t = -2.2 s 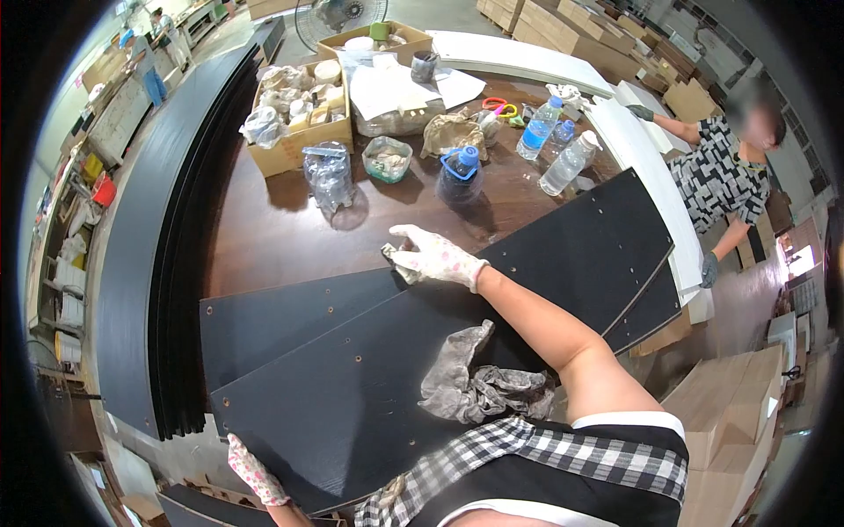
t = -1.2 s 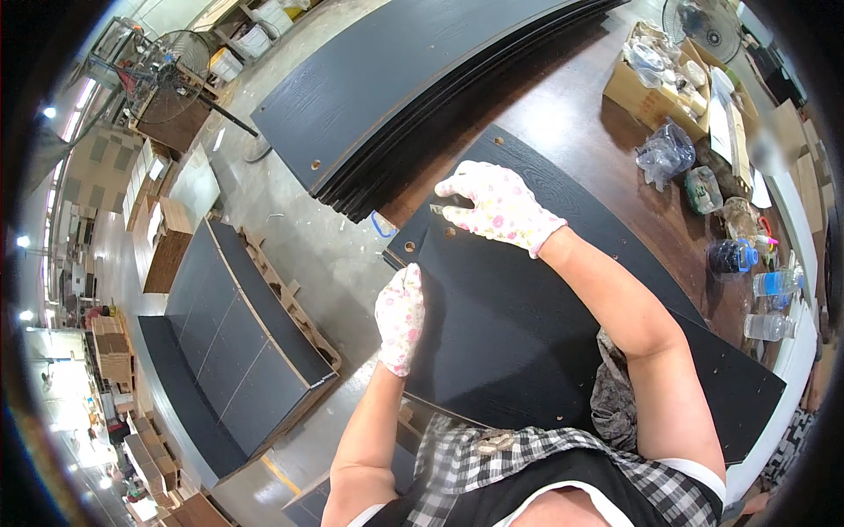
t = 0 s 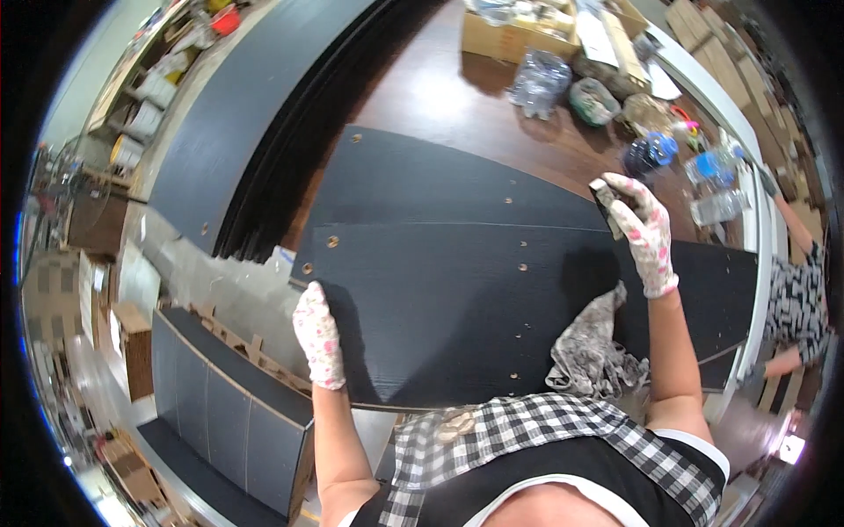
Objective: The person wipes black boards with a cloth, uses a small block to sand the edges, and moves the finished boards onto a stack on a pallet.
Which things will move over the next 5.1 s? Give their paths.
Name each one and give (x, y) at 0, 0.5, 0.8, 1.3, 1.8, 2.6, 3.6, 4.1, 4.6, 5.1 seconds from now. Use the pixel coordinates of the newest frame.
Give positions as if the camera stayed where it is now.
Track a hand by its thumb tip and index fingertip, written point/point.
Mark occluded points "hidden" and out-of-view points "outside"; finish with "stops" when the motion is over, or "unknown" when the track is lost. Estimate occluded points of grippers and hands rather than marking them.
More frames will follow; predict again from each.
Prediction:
long black board: (521, 306) (496, 297) (507, 297) (507, 297) (507, 297) (507, 297) (560, 285) (547, 292) (565, 293) (537, 304)
crumpled gray cloth: (591, 353) (591, 353) (591, 353) (379, 186) (335, 185) (304, 183) (384, 168) stops
small sanding block: (607, 207) (643, 238) (650, 232) (650, 236) (653, 236) (655, 237) (650, 306) (642, 320) (727, 312) (623, 415)
left hand: (316, 298)/(318, 282) (290, 268)/(280, 280) (543, 319)/(571, 273) (368, 204)/(363, 212) (315, 206)/(307, 198) (303, 185)/(294, 174) (293, 289)/(289, 282) (236, 286)/(242, 275) (247, 280)/(241, 271) (230, 295)/(227, 279)
right hand: (610, 205)/(606, 180) (644, 240)/(651, 221) (651, 234)/(661, 216) (655, 235)/(660, 217) (655, 234)/(662, 218) (655, 236)/(665, 219) (660, 309)/(663, 288) (646, 323)/(652, 299) (731, 310)/(735, 305) (628, 411)/(620, 403)

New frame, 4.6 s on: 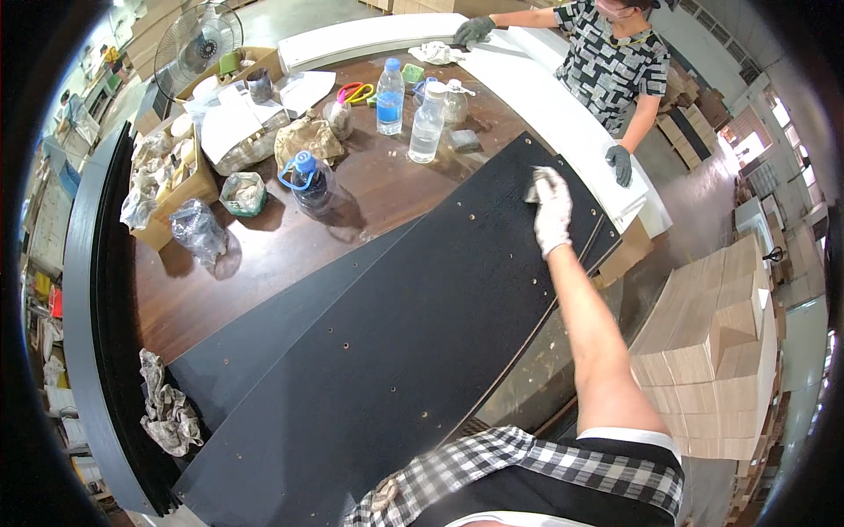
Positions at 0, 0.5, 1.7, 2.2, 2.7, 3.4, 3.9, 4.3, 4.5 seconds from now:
long black board: (396, 329) (386, 359) (138, 428) (103, 435) (104, 442) (101, 399) stops
crumpled gray cloth: (167, 411) (167, 411) (167, 411) (167, 411) (167, 411) (167, 411) (166, 378) (86, 406) hidden
small sanding block: (538, 186) (530, 377) (176, 398) (130, 374) (192, 344) (241, 358) (301, 341) (281, 347) (262, 352)
left hand: (214, 523)/(208, 519) outside outside outside outside (136, 515)/(132, 526) (168, 386)/(163, 374) (94, 431)/(90, 426) unknown
right hand: (538, 180)/(540, 170) (528, 373)/(519, 369) (163, 394)/(167, 383) (122, 367)/(120, 367) (184, 329)/(180, 327) (237, 345)/(232, 336) (308, 331)/(299, 321) (282, 336)/(274, 324) (260, 343)/(255, 328)

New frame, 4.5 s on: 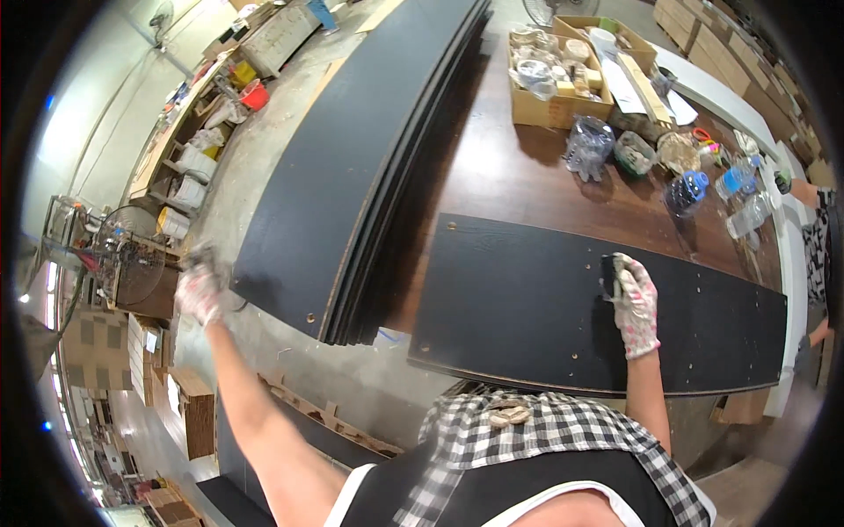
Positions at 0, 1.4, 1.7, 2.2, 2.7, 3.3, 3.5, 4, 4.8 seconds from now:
crumpled gray cloth: (202, 267) (573, 339) (577, 337) (577, 344) (567, 351) (568, 351) (566, 349) (654, 336) (645, 325)
small sanding block: (609, 275) (425, 284) (450, 179) (528, 211) (623, 242) (631, 244) (644, 253) (715, 269) (760, 284)
left hand: (206, 261)/(201, 276) (579, 364)/(585, 328) (569, 373)/(574, 344) (562, 378)/(578, 343) (550, 380)/(562, 352) (551, 374)/(564, 351) (550, 370)/(561, 345) (644, 341)/(659, 318) (643, 331)/(650, 308)
right hand: (619, 269)/(617, 255) (429, 291)/(425, 281) (448, 186)/(447, 174) (527, 218)/(524, 206) (620, 246)/(621, 234) (628, 250)/(632, 239) (644, 259)/(647, 249) (715, 273)/(715, 266) (762, 287)/(760, 282)

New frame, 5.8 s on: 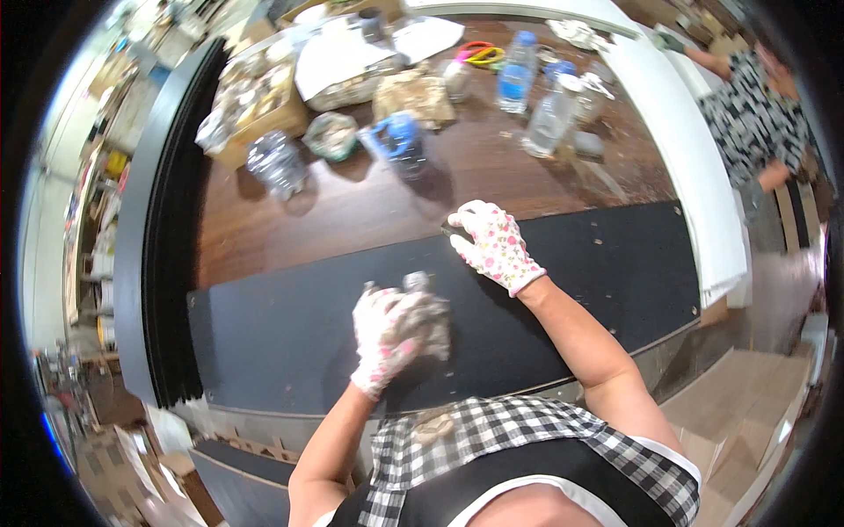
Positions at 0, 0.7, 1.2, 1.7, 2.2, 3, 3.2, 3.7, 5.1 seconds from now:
crumpled gray cloth: (422, 320) (277, 379) (231, 314) (211, 293) (303, 264) (659, 191) (687, 215) (612, 248) (596, 254)
small sanding block: (455, 229) (214, 287) (253, 256) (473, 279) (604, 315) (648, 305) (657, 306) (663, 317) (699, 319)
left hand: (429, 331)/(425, 297) (284, 383)/(272, 361) (227, 309)/(226, 298) (204, 283)/(201, 271) (302, 251)/(300, 251) (659, 188)/(652, 181) (688, 204)/(689, 199) (611, 267)/(620, 246) (592, 248)/(601, 240)
right hand: (457, 238)/(457, 224) (214, 290)/(215, 283) (252, 261)/(250, 248) (473, 276)/(476, 255) (607, 312)/(614, 296) (645, 314)/(656, 301) (654, 315)/(662, 301) (671, 324)/(676, 312) (696, 321)/(699, 311)

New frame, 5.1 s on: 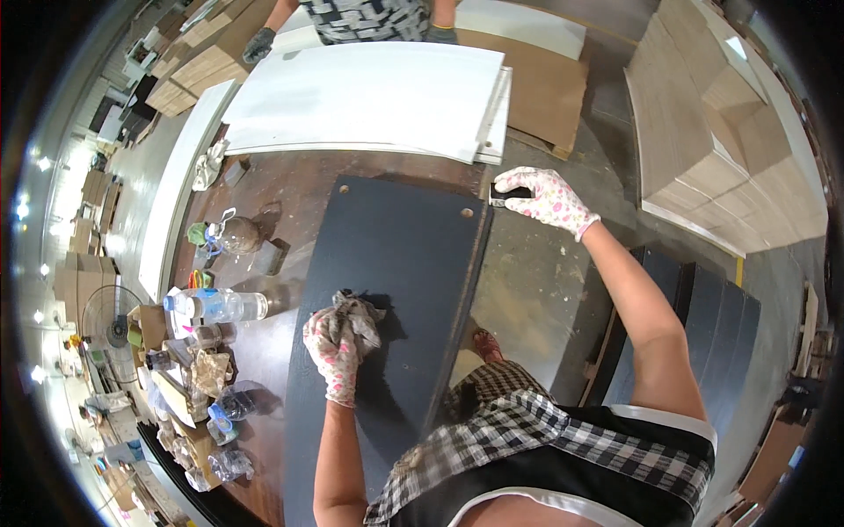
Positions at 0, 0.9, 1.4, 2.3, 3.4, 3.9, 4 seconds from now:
crumpled gray cloth: (353, 320) (351, 311) (361, 332) (353, 499) outside stops
small sanding block: (506, 194) (456, 348) (435, 406) (413, 453) outside stops
left hand: (346, 323)/(341, 311) (343, 311)/(335, 301) (349, 332)/(341, 322) (342, 505)/(336, 493) outside/(406, 526) stops
right hand: (504, 202)/(497, 187) (467, 353)/(451, 341) (449, 407)/(437, 383) (420, 456)/(413, 450) outside stops

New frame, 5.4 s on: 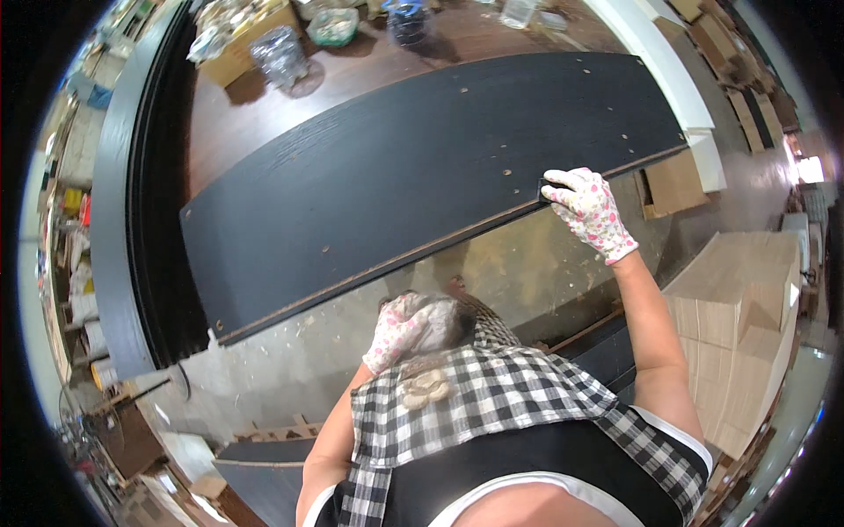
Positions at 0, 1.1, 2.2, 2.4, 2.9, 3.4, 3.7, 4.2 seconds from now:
crumpled gray cloth: (438, 323) (350, 353) (533, 185) (530, 180) (619, 180) (680, 145) (650, 168) (630, 182)
small sanding block: (547, 190) (237, 313) (675, 153) (694, 148) (669, 241) (648, 289) (637, 271) (649, 263)
left hand: (428, 312)/(436, 303) (337, 347)/(334, 335) (529, 180)/(520, 166) (521, 181)/(522, 161) (606, 195)/(631, 165) (676, 144)/(682, 128) (639, 178)/(663, 159) (612, 198)/(637, 175)
right hand: (558, 206)/(548, 193) (246, 325)/(241, 320) (674, 163)/(671, 156) (691, 159)/(687, 155) (663, 242)/(669, 236) (643, 287)/(650, 282) (632, 270)/(638, 266) (645, 259)/(650, 256)

